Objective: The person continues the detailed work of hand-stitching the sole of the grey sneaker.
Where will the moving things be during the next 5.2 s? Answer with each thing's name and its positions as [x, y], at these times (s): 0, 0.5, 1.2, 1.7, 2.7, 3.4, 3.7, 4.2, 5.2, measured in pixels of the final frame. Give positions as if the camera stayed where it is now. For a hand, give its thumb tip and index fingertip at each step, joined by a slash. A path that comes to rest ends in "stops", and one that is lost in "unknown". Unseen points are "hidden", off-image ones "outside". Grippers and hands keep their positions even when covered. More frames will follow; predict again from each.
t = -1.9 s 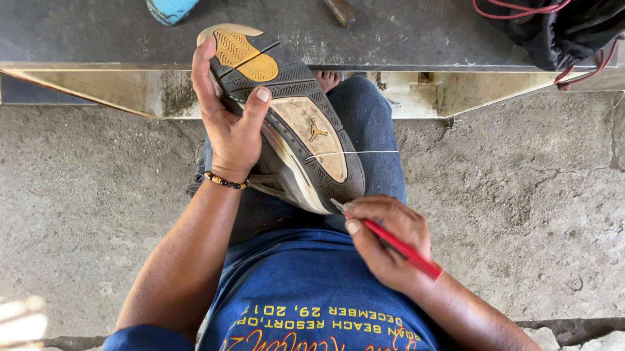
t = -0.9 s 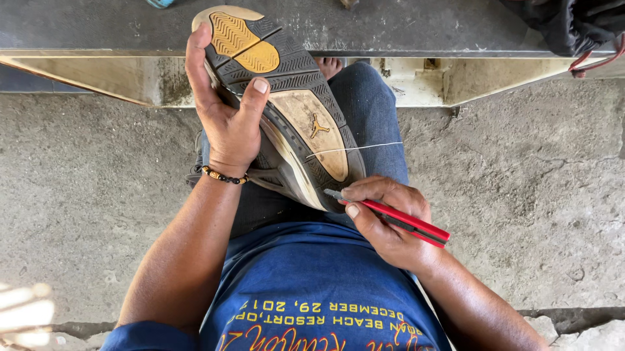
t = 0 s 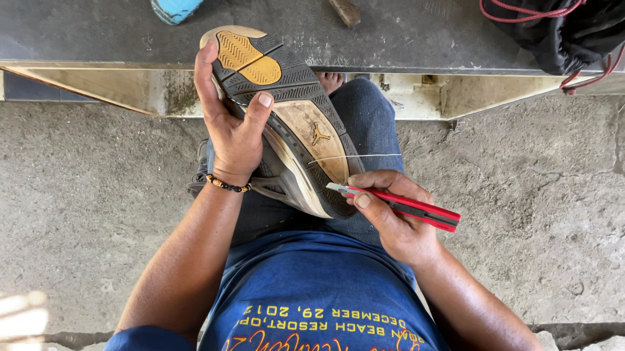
grey sneaker: [286, 127] [286, 127] [285, 130] [276, 138] [269, 186] [270, 184] [272, 184] [276, 186] [283, 175]
red utility knife: [398, 204] [379, 187] [387, 223] [494, 147] [393, 17] stops
wooden-handled stitching awl: [344, 11] [344, 11] [344, 11] [344, 11] [332, 2] [358, 230] [355, 229] [355, 222] [329, 208]
left hand: [265, 100]/[212, 52] [265, 101]/[212, 54] [265, 103]/[214, 55] [268, 85]/[221, 7] [211, 231]/[246, 232] [241, 251]/[265, 228] [243, 253]/[267, 229] [267, 263]/[281, 241] [301, 258]/[300, 210]
right hand: [360, 201]/[356, 186] [340, 181]/[338, 170] [350, 217]/[349, 211] [432, 135]/[425, 123] [335, 23]/[350, 3] [363, 254]/[345, 224] [352, 248]/[333, 222] [367, 239]/[341, 219] [341, 230]/[331, 225]

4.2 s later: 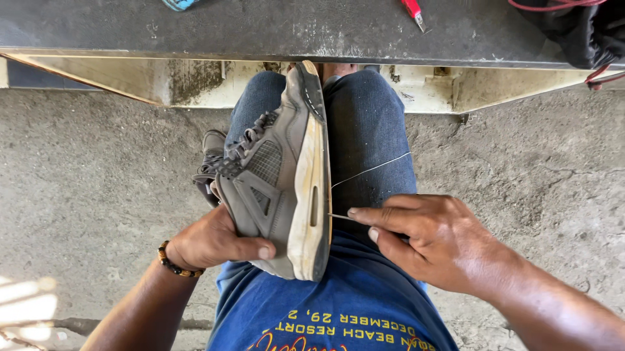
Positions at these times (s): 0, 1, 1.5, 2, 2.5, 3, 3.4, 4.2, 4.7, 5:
grey sneaker: [281, 180] [289, 169] [292, 178] [295, 180] [299, 175] [309, 182] [304, 180] [296, 176] [288, 176] [284, 177]
wooden-handled stitching awl: [366, 223] [346, 215] [358, 219] [362, 211] [360, 217] [392, 218] [372, 198] [369, 209] [374, 211] [365, 200]
white thread: [371, 169] [371, 169] [371, 169] [368, 182] [379, 167] [384, 166] [384, 168] [385, 168] [360, 200] [352, 195]
left hand: [272, 259]/[286, 237] [307, 255]/[307, 206] [264, 225]/[226, 247] [192, 266]/[205, 269] [273, 223]/[280, 218] [295, 217]/[300, 218] [277, 216]/[282, 214] [211, 213]/[210, 231] [260, 246]/[269, 239] [253, 246]/[261, 243]
right hand: [376, 237]/[349, 216] [349, 227]/[338, 221] [353, 229]/[351, 220] [358, 221]/[357, 216] [351, 234]/[356, 229] [364, 246]/[403, 229] [386, 208]/[380, 229] [368, 223]/[363, 209] [360, 232]/[362, 235] [370, 212]/[360, 198]

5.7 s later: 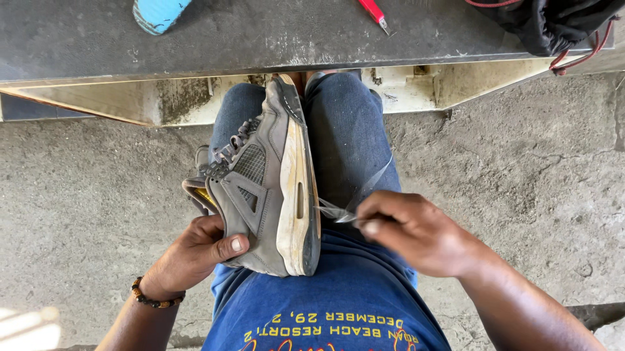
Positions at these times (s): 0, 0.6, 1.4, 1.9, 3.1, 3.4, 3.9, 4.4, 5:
wooden-handled stitching awl: [359, 217] [439, 173] [329, 202] [329, 210] [330, 244] [322, 243] [348, 219] [370, 216] [351, 239]
white thread: [340, 210] [356, 183] [381, 177] [328, 211] [372, 195] [366, 193] [325, 210] [354, 197] [354, 197]
left hand: [245, 249]/[249, 249] [170, 239]/[167, 259] [216, 231]/[202, 241] [193, 224]/[170, 248] [223, 229]/[215, 246] [194, 230]/[186, 223] [182, 219]/[179, 234] [251, 269]/[274, 224] [246, 267]/[271, 235]
right hand: [366, 230]/[363, 236] [433, 191]/[422, 191] [299, 246]/[343, 220] [307, 243]/[338, 232] [307, 265]/[346, 262] [298, 266]/[340, 259] [318, 259]/[325, 221] [386, 236]/[357, 216] [352, 254]/[333, 231]

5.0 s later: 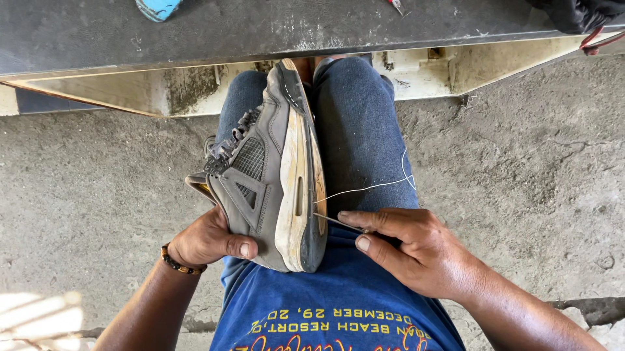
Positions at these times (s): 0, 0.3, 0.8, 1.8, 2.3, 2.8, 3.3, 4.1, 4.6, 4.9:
grey sneaker: [272, 174] [274, 172] [275, 174] [277, 166] [293, 176] [293, 176] [293, 176] [297, 176] [304, 176] [294, 178]
wooden-handled stitching awl: [361, 231] [359, 227] [360, 221] [362, 211] [373, 203] [388, 196] [372, 203] [359, 208] [389, 206] [367, 190]
white thread: [366, 188] [366, 188] [366, 188] [366, 188] [350, 189] [371, 188] [352, 185] [402, 159] [379, 189] [356, 200]
left hand: [254, 257]/[279, 225] [258, 259]/[280, 221] [288, 267]/[300, 204] [303, 248]/[298, 195] [209, 222]/[218, 218] [243, 218]/[250, 224] [205, 219]/[214, 214] [285, 226]/[298, 216] [292, 226]/[301, 208] [281, 212]/[288, 201]
right hand: [363, 247]/[342, 222] [365, 242]/[341, 218] [375, 232]/[349, 221] [350, 226]/[352, 226] [361, 222]/[354, 210] [381, 211]/[375, 203] [362, 216]/[357, 202] [350, 222]/[355, 226] [367, 247]/[403, 227] [383, 205]/[389, 232]

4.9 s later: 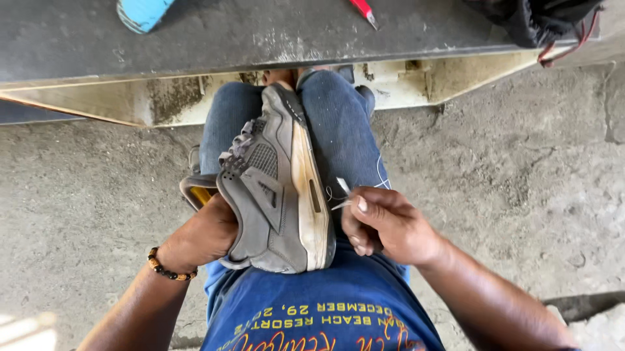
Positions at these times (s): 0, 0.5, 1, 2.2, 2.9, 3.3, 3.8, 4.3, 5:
grey sneaker: [278, 182] [267, 179] [267, 179] [268, 179] [265, 181] [266, 176] [260, 177] [271, 179] [257, 178]
wooden-handled stitching awl: [349, 192] [356, 206] [343, 199] [354, 214] [417, 178] [358, 205] [323, 212] [381, 186] [339, 233]
white thread: [340, 203] [336, 208] [322, 196] [332, 209] [347, 176] [358, 160] [340, 172] [310, 206] [310, 206]
left hand: [267, 217]/[274, 205] [158, 200]/[138, 227] [129, 201]/[113, 230] [223, 222]/[216, 246] [195, 237]/[203, 234] [214, 227]/[213, 239] [193, 221]/[169, 243] [261, 258]/[279, 228] [235, 256]/[255, 229]
right hand: [364, 205]/[371, 231] [379, 228]/[362, 231] [351, 209]/[340, 199] [364, 222]/[352, 219] [413, 176]/[412, 178] [366, 234]/[349, 196] [299, 252]/[332, 232] [391, 216]/[378, 201] [344, 250]/[323, 225]

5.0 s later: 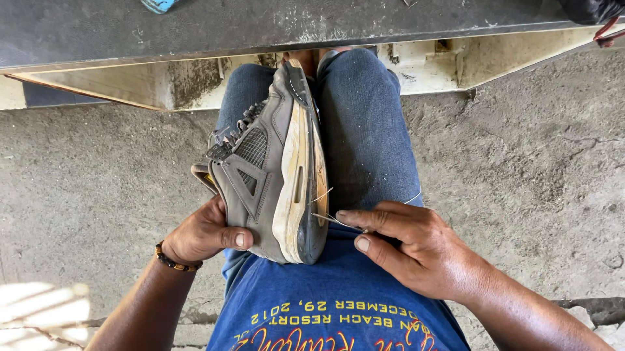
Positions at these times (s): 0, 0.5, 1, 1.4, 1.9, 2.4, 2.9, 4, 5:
grey sneaker: [273, 169] [277, 168] [280, 171] [281, 167] [292, 171] [298, 172] [300, 172] [292, 172] [278, 172]
wooden-handled stitching awl: [357, 229] [362, 221] [359, 231] [349, 229] [372, 213] [379, 201] [363, 210] [520, 186] [366, 211]
white thread: [324, 197] [324, 197] [324, 197] [324, 197] [283, 206] [233, 217] [352, 185] [418, 200] [344, 212]
left hand: [250, 247]/[270, 220] [277, 263]/[292, 213] [297, 264]/[306, 215] [304, 261]/[308, 220] [262, 220]/[262, 180] [194, 233]/[210, 233] [298, 221]/[306, 211] [273, 218]/[279, 172] [195, 195]/[195, 182]
right hand: [362, 246]/[340, 220] [379, 234]/[350, 215] [365, 239]/[344, 228] [344, 238]/[335, 231] [360, 225]/[361, 226] [364, 217]/[361, 203] [343, 229]/[373, 233] [532, 208]/[511, 237] [371, 220]/[360, 209]

